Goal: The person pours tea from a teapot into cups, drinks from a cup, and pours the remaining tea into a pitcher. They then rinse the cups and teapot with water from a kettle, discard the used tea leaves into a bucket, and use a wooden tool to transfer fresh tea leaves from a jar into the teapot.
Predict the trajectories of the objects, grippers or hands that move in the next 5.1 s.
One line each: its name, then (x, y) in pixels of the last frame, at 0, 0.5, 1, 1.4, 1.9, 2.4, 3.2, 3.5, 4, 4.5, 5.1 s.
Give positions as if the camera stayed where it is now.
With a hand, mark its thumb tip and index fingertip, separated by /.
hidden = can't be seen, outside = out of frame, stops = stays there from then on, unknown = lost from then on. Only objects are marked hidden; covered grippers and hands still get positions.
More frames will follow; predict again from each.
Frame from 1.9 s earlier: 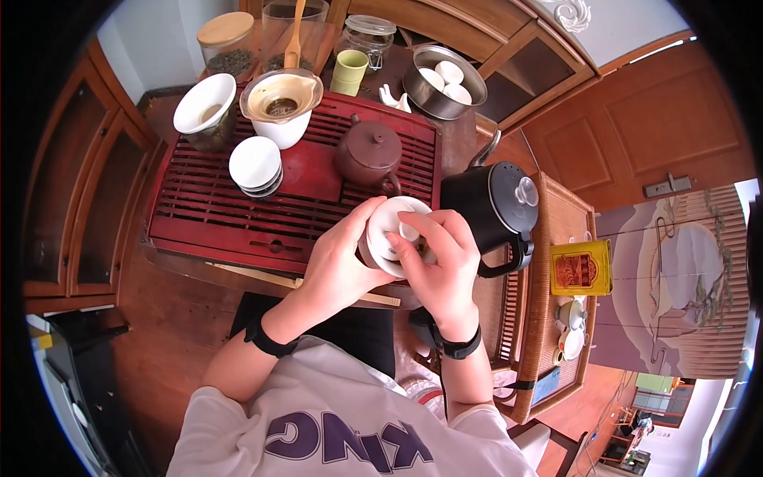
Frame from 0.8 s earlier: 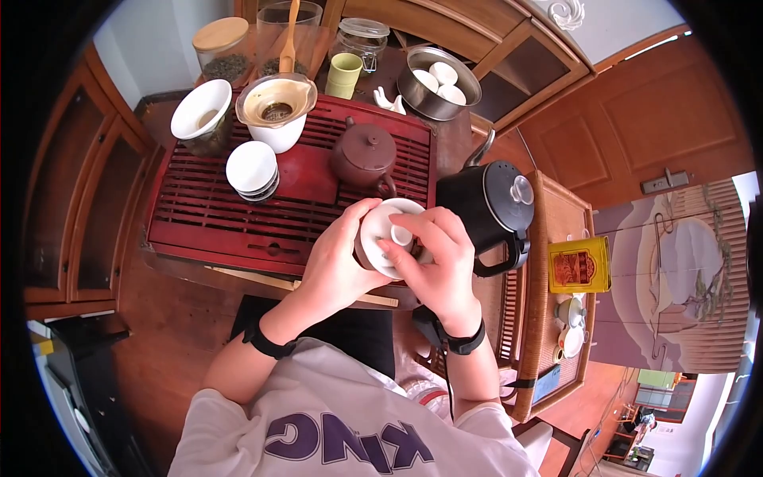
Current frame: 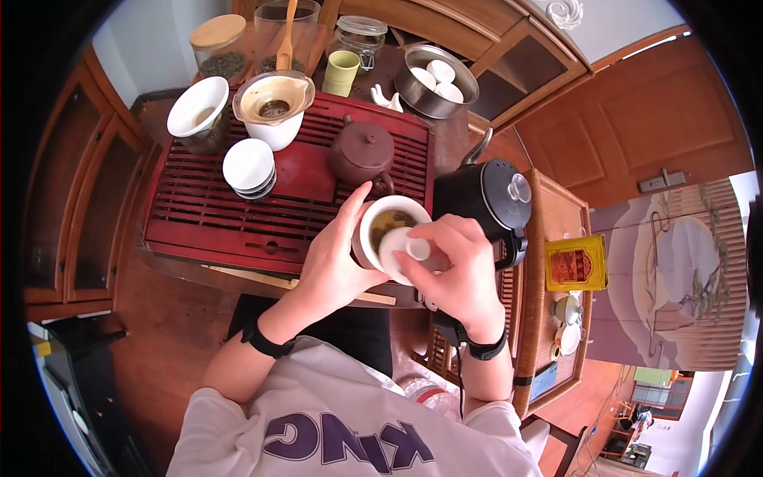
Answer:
white gaiwan lid: (408, 254) (397, 224) (458, 207) (414, 231) (399, 234) (408, 228) (394, 224) (421, 222) (401, 254) (398, 230) (397, 234)
left hand: (395, 272)/(367, 179) (396, 271)/(363, 174) (395, 271)/(360, 173) (395, 272)/(361, 175) (394, 270)/(361, 175) (396, 270)/(362, 174) (394, 268)/(371, 183) (396, 270)/(378, 198) stops
right hand: (403, 256)/(413, 236) (400, 239)/(411, 220) (473, 206)/(467, 194) (428, 235)/(440, 217) (399, 247)/(412, 227) (409, 240)/(419, 221) (390, 237)/(394, 221) (415, 233)/(418, 218) (402, 258)/(406, 242) (396, 241)/(402, 226) (394, 241)/(400, 225)

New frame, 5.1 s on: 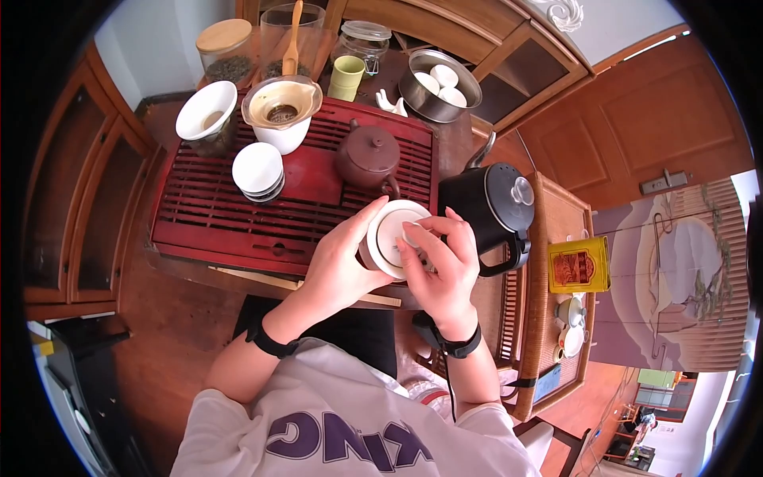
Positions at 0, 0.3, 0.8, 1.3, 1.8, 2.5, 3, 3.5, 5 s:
white gaiwan lid: (403, 236) (432, 227) (442, 230) (430, 227) (401, 240) (406, 238) stops
right hand: (400, 243)/(406, 228) (435, 231)/(446, 217) (452, 231)/(458, 219) (441, 232)/(450, 221) (404, 248)/(407, 234) (397, 256)/(423, 221) (395, 254)/(414, 223) (364, 275)/(436, 215) (380, 283)/(432, 227)

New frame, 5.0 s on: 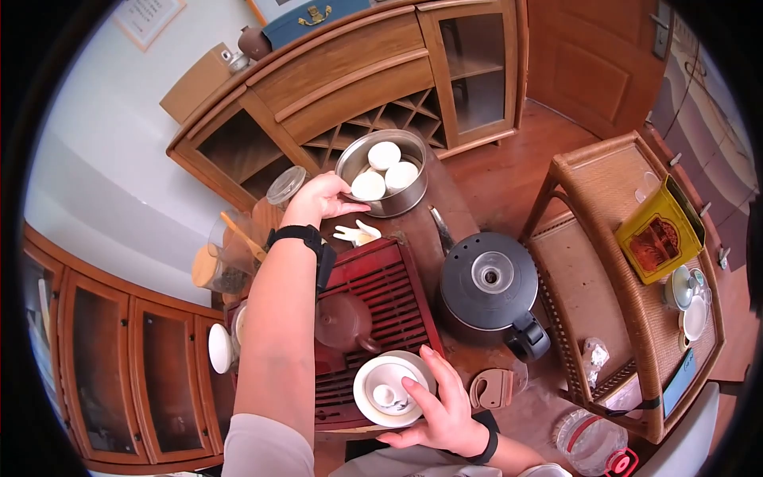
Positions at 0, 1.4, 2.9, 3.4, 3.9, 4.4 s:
steel basin with three white cups: (383, 173) outside (261, 437) (264, 437) stops
white pitcher with tea-stained strainer: (258, 331) (258, 331) (258, 334) (254, 313) (258, 308) hidden
left hand: (352, 190)/(354, 173) outside/(258, 439) (253, 468)/(243, 428) (257, 468)/(244, 427) stops
right hand: (376, 436)/(397, 379) outside/(361, 450) (280, 351)/(237, 323) (267, 324)/(232, 299) (273, 327)/(236, 287) (223, 378)/(193, 340)

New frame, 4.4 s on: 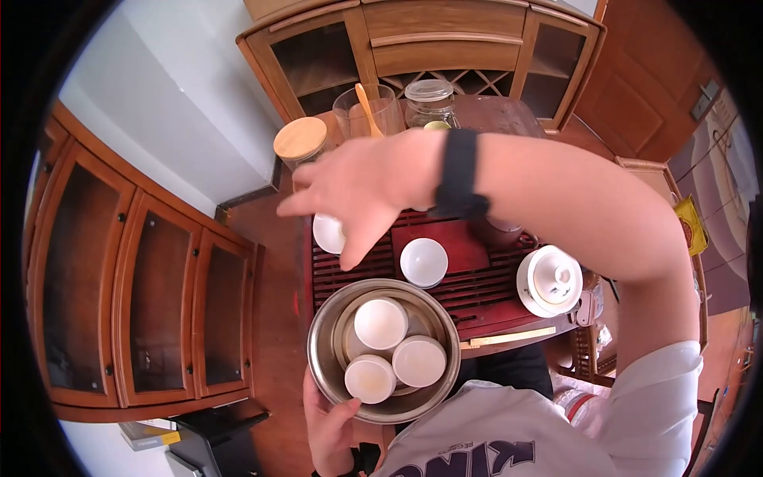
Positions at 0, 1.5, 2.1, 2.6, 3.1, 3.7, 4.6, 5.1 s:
steel basin with three white cups: (384, 351) (382, 352) (372, 357) (374, 355) (375, 348) (379, 348) (380, 350) (438, 330)
glass pitcher with white funnel strainer: (331, 234) (327, 199) (343, 188) stops
stack of black-and-white teacups: (423, 262) (423, 262) (417, 272) (360, 254) hidden hidden (346, 247) (356, 244)
left hand: (359, 403)/(323, 350) (356, 404)/(319, 349) (342, 402)/(312, 351) (344, 401)/(313, 350) (350, 399)/(316, 344) (351, 399)/(318, 345) (354, 401)/(320, 346) (399, 384)/(363, 325)
right hand: (357, 256)/(297, 205) (332, 224)/(296, 195) (435, 283)/(411, 266) (379, 260)/(363, 247) (383, 253)/(366, 239) (366, 251)/(357, 246) (376, 254)/(345, 260) (567, 296)/(579, 237)

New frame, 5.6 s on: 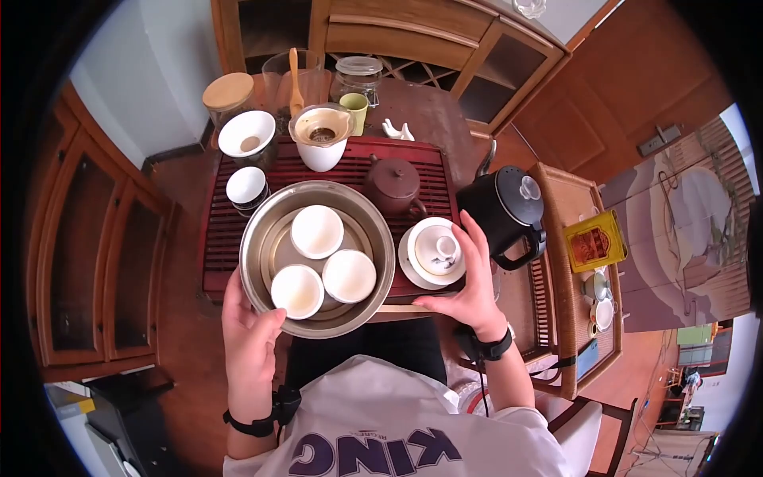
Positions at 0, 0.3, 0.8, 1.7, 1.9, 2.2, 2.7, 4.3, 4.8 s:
white gaiwan lid: (439, 249) (436, 250) (434, 249) (458, 223) (393, 227) (289, 264) (298, 269) (295, 261) (338, 248)
white gaiwan bowl: (432, 255) (431, 254) (427, 253) (439, 229) (370, 237) (278, 271) (290, 274) (284, 266) (327, 252)
steel basin with three white cups: (317, 259) (326, 256) (335, 255) stops
left hand: (281, 310)/(254, 258) (290, 305)/(267, 260) (300, 302)/(277, 260) (258, 263)/(263, 236) (258, 246)/(266, 236) (264, 247)/(265, 244) stops
right hand: (412, 305)/(451, 226) (405, 292)/(442, 229) (414, 288)/(433, 226) (458, 263)/(460, 197) (430, 275)/(403, 199) (377, 304)/(311, 244) (386, 303)/(311, 258) (373, 265)/(300, 244) (399, 254)/(350, 237)

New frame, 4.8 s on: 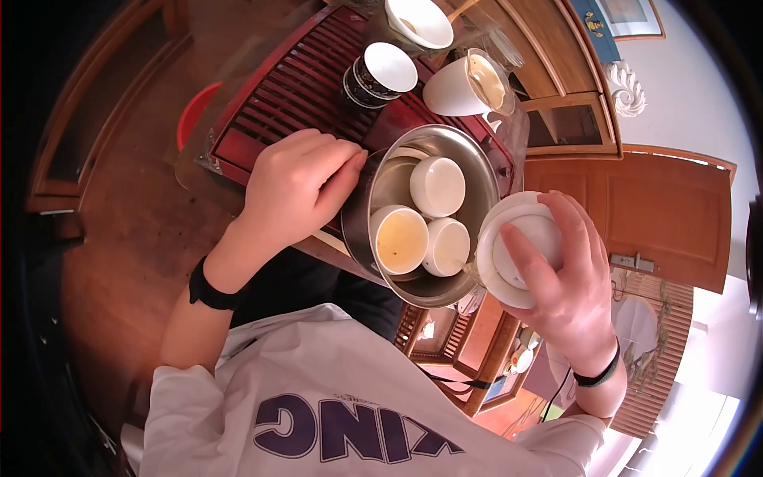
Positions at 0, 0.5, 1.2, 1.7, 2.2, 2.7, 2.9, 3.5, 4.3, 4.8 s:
white gaiwan lid: (528, 252) (536, 240) (521, 236) (542, 212) (571, 187) (557, 212) (527, 225) (537, 240) (572, 179) (604, 181)
white gaiwan bowl: (519, 249) (526, 239) (511, 233) (533, 212) (560, 187) (548, 210) (518, 219) (529, 237) (561, 179) (593, 180)
left hand: (358, 160)/(354, 158) (357, 159)/(354, 157) (357, 159)/(354, 156) (358, 159)/(352, 158) (358, 160)/(350, 160) (358, 160)/(351, 158) (358, 159)/(352, 157) (355, 156)/(337, 166) (357, 158)/(330, 175) (356, 158)/(329, 178)
right hand: (518, 266)/(507, 231) (529, 252)/(514, 221) (513, 246)/(495, 217) (539, 222)/(520, 190) (559, 207)/(552, 156) (543, 226)/(537, 185) (521, 226)/(500, 196) (533, 238)/(515, 218) (566, 198)/(550, 150) (599, 201)/(582, 147)

